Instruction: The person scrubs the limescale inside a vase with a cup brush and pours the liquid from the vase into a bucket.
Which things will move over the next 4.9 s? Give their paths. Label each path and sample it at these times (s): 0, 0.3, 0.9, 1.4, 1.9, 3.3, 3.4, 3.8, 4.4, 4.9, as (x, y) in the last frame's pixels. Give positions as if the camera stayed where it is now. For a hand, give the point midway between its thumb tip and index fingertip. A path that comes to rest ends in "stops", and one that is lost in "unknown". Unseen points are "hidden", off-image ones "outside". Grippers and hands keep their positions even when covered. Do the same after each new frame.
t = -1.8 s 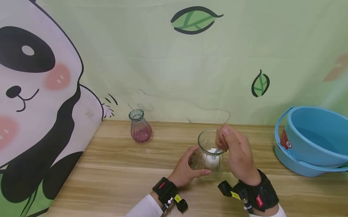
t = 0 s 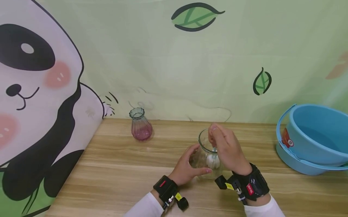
cup brush with white sponge head and blue handle: (214, 151) (214, 151) (217, 149) (216, 145) (218, 141) (231, 142) (233, 142) (239, 142) (244, 144) (262, 146)
right hand: (208, 132) (207, 132) (216, 129) (219, 127) (222, 122) (253, 137) (257, 139) (270, 145) (284, 156) (305, 169)

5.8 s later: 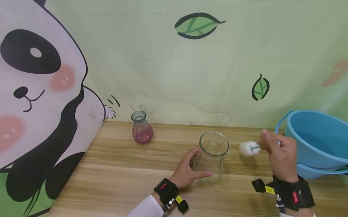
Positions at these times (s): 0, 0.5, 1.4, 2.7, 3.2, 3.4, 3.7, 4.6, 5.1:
cup brush with white sponge head and blue handle: (258, 146) (255, 141) (247, 144) (242, 151) (242, 152) (242, 152) (250, 154) stops
right hand: (256, 139) (255, 136) (245, 135) (239, 160) (240, 163) (237, 162) (229, 159) (205, 152) (205, 153)

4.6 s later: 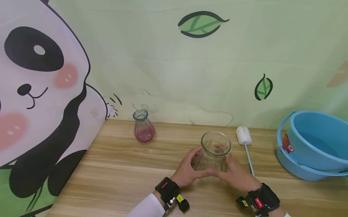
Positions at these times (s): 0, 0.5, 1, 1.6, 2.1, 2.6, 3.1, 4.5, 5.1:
large clear glass vase: (212, 157) (212, 158) (212, 156) (226, 146) (241, 131) (261, 119) (279, 118) (300, 112) (301, 112)
left hand: (204, 154) (203, 154) (203, 153) (210, 142) (220, 137) (229, 124) (241, 115) (275, 103) (277, 104)
right hand: (206, 152) (206, 152) (207, 152) (219, 142) (236, 126) (252, 118) (264, 116) (291, 119) (290, 119)

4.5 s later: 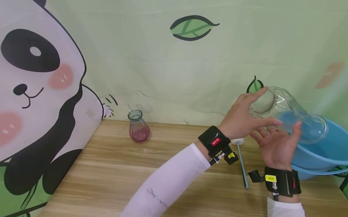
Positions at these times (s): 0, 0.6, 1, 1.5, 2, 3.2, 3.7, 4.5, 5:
large clear glass vase: (287, 113) (287, 113) (287, 113) (278, 118) (239, 125) (191, 147) (190, 148) (163, 148) (143, 145)
left hand: (263, 105) (265, 105) (263, 106) (245, 113) (216, 128) (185, 149) (183, 150) (161, 149) (143, 148)
right hand: (279, 119) (279, 119) (277, 118) (262, 116) (233, 119) (188, 140) (186, 142) (163, 143) (147, 143)

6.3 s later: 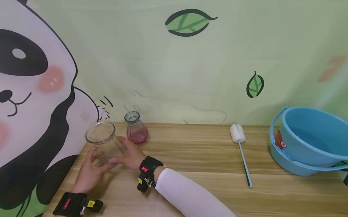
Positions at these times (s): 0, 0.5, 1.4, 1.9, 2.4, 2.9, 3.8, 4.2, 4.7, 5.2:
small purple and gray ribbed vase: (136, 128) (136, 128) (136, 128) (136, 128) (136, 128) (136, 128) (135, 128) (135, 128) (136, 129) (147, 131)
left hand: (110, 149) (108, 149) (100, 153) (118, 162) (135, 147) (137, 134) (137, 125) (138, 125) (139, 126) (150, 128)

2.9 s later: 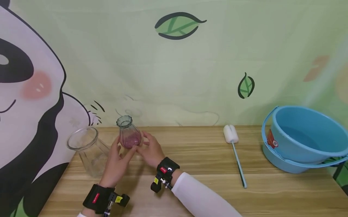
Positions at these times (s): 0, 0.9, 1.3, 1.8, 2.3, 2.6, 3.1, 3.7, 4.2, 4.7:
small purple and gray ribbed vase: (129, 133) (128, 132) (128, 132) (129, 133) (140, 135) (150, 137) (170, 144) (189, 156) (196, 161) (196, 161)
left hand: (129, 138) (130, 129) (131, 129) (132, 130) (143, 131) (153, 134) (172, 141) (190, 151) (197, 156) (197, 156)
right hand: (140, 135) (138, 132) (137, 133) (137, 133) (145, 135) (154, 137) (169, 145) (186, 156) (193, 160) (194, 161)

